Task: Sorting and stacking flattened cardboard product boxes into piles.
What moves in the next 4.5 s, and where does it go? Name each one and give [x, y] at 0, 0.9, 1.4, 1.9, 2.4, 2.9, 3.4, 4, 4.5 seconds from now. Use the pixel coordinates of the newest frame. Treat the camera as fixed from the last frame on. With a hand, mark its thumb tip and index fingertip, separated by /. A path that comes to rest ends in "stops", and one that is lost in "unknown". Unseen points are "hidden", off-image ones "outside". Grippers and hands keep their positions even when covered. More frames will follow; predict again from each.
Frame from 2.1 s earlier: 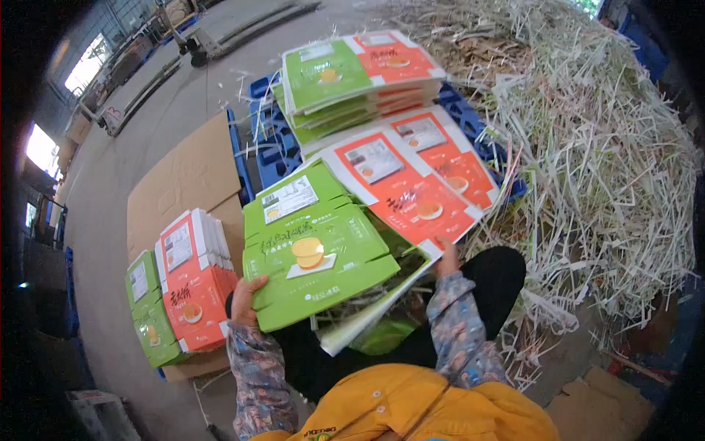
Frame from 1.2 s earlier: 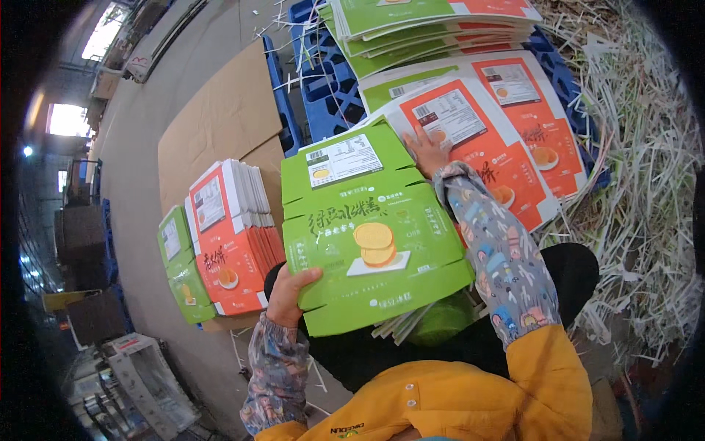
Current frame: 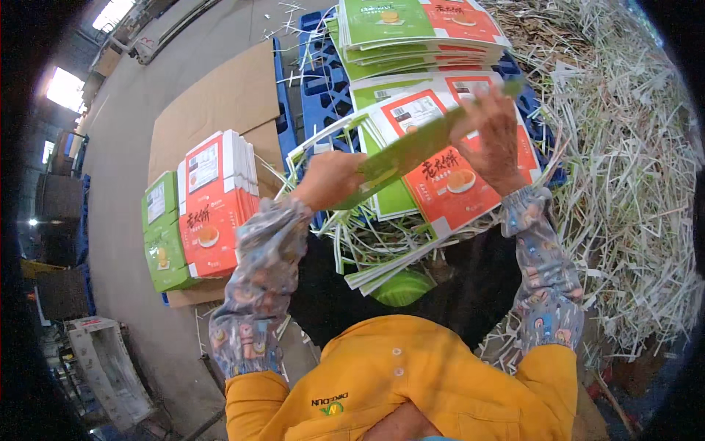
green flattened box bundle: [424, 143] [403, 168] [286, 147] [108, 256] [156, 242] [160, 238] [160, 231] stops
orange flattened box bundle: [438, 163] [438, 163] [438, 163] [438, 163] [438, 163] [438, 163] [454, 157] [422, 160] [419, 169]
white cardboard trim strips: [325, 135] [325, 135] [325, 135] [325, 135] [325, 135] [325, 135] [325, 135] [310, 121] [316, 122]
left hand: [362, 176]/[362, 167] [354, 185]/[345, 172] [287, 195]/[286, 186] [129, 275]/[124, 273] [177, 272]/[179, 275] [176, 270]/[176, 275] [177, 211]/[173, 208] [395, 196]/[392, 199] [380, 203]/[382, 202]
right hand: [461, 135]/[469, 100] [453, 159]/[463, 148] [412, 63]/[412, 55] [145, 58]/[129, 48] [346, 161]/[341, 152] [415, 188]/[417, 178] [483, 213]/[490, 216] [430, 223]/[434, 216] [512, 202]/[502, 202]

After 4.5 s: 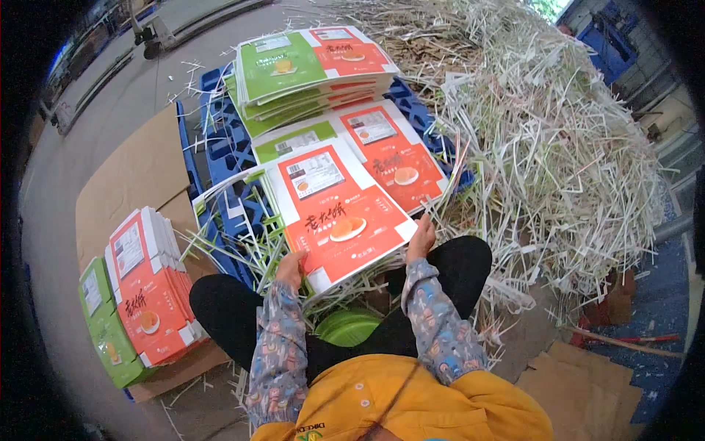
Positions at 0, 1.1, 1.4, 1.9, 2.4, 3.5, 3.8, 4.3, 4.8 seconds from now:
orange flattened box bundle: [333, 209] [344, 195] [328, 183] [323, 197] [324, 195] [342, 206] [342, 207] [415, 178] [420, 200]
white cardboard trim strips: [228, 184] [224, 202] [219, 193] [208, 202] [224, 196] [220, 206] [221, 219] [245, 216] [275, 232]
left hand: [304, 251]/[305, 249] [330, 237]/[333, 232] [297, 224]/[304, 216] [309, 234]/[309, 228] [291, 234]/[298, 227] [324, 248]/[326, 241] [346, 271]/[349, 262] [247, 273]/[243, 271] [347, 215]/[349, 231]
right hand: [428, 215]/[419, 219] [400, 220]/[392, 218] [410, 222]/[408, 239] [409, 201]/[402, 200] [436, 182]/[432, 188] [383, 228]/[371, 227] [388, 224]/[385, 217] [470, 196]/[465, 185] [469, 226]/[469, 212]

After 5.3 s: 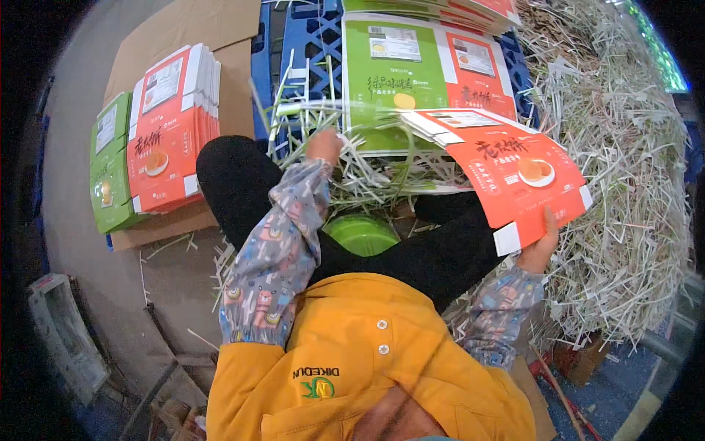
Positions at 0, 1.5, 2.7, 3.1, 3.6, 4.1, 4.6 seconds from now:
orange flattened box bundle: [507, 154] [498, 139] [405, 155] [404, 160] [359, 152] [259, 114] [211, 56]
white cardboard trim strips: [319, 108] [314, 5] [346, 39] [346, 39] [482, 150] [546, 93] [614, 208]
left hand: [342, 138]/[332, 139] [313, 12]/[302, 2] [351, 177]/[355, 166] [353, 180]/[356, 169] [284, 141]/[291, 118] [115, 186]/[129, 154] [111, 123]/[127, 80]
right hand: [549, 208]/[547, 195] [550, 241]/[547, 222] [457, 135]/[467, 131] [473, 142]/[461, 143] [491, 155]/[487, 158] [588, 149]/[590, 148] [603, 204]/[610, 201]

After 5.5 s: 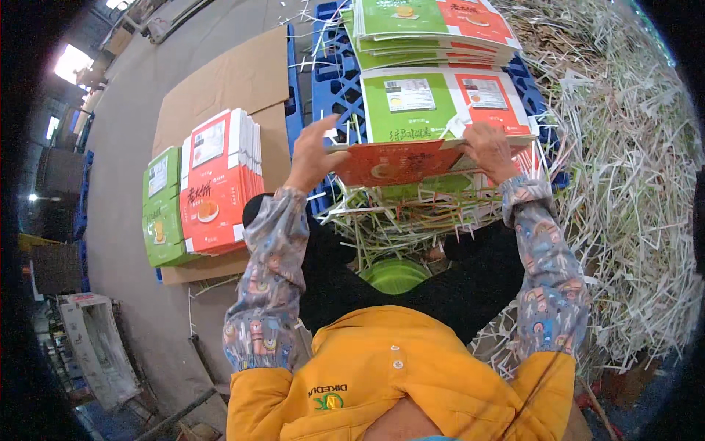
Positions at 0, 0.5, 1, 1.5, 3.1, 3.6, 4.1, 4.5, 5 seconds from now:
orange flattened box bundle: [419, 160] [428, 159] [361, 99] [158, 138] [210, 181] stops
green and orange printed sheet bundle: [449, 121] [449, 121] [449, 121] [449, 121] [449, 121] [449, 121] [449, 121] [437, 128] [437, 130]
left hand: [344, 154]/[338, 123] [371, 180]/[371, 167] [303, 164]/[300, 155] [174, 220]/[170, 216] [242, 185]/[231, 182] [404, 208]/[402, 201] [385, 206]/[384, 202] [377, 197]/[377, 196] [378, 191]/[382, 188]
right hand: [464, 148]/[470, 137] [458, 146]/[464, 138] [393, 46]/[393, 42] [179, 83]/[152, 71] [426, 172]/[431, 159] [426, 229]/[431, 230] [434, 204]/[432, 205] [436, 196]/[432, 196] [441, 193]/[441, 193]

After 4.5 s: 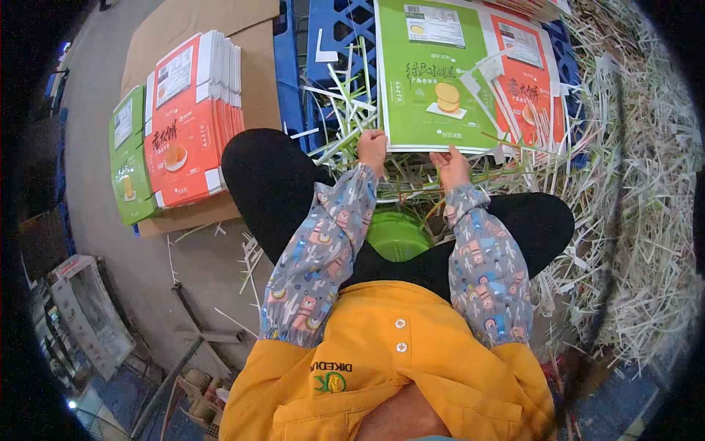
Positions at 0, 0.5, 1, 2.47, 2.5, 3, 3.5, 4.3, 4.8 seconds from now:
green and orange printed sheet bundle: [468, 72] [469, 74] [470, 76] [468, 104] [464, 104] [460, 108] [456, 101] [460, 91] [459, 90]
left hand: [383, 136]/[383, 135] [387, 132]/[392, 128] [380, 146]/[381, 136] [428, 162]/[425, 156] [423, 161]/[422, 154] [411, 148]/[403, 140] [348, 71]/[341, 62] [347, 85]/[335, 71] [387, 131]/[380, 124]
right hand: [452, 146]/[446, 144] [458, 145]/[457, 143] [470, 132]/[467, 128] [479, 181]/[478, 173] [479, 179]/[477, 171] [473, 178]/[470, 170] [466, 192]/[469, 183] [478, 191]/[475, 181] [458, 176]/[460, 166]

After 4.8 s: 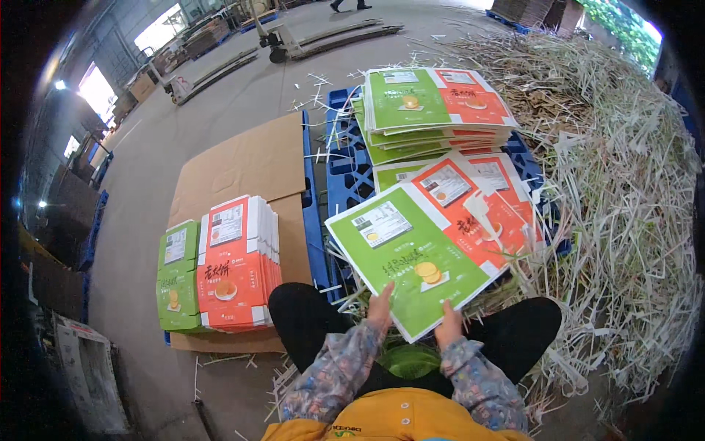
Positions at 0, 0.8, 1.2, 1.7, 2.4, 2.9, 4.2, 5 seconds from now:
left hand: [386, 282]/[382, 278] [389, 294]/[391, 289] [388, 279]/[392, 275] [388, 285]/[392, 280] [381, 277]/[392, 273] [372, 267]/[379, 262] [380, 337]/[382, 336] [404, 324]/[405, 316]
right hand: [448, 304]/[449, 296] [440, 299]/[434, 296] [448, 291]/[443, 293] [442, 294]/[441, 292] [442, 287]/[438, 287] [440, 303]/[436, 308] [450, 280]/[447, 277] [440, 287]/[437, 284]

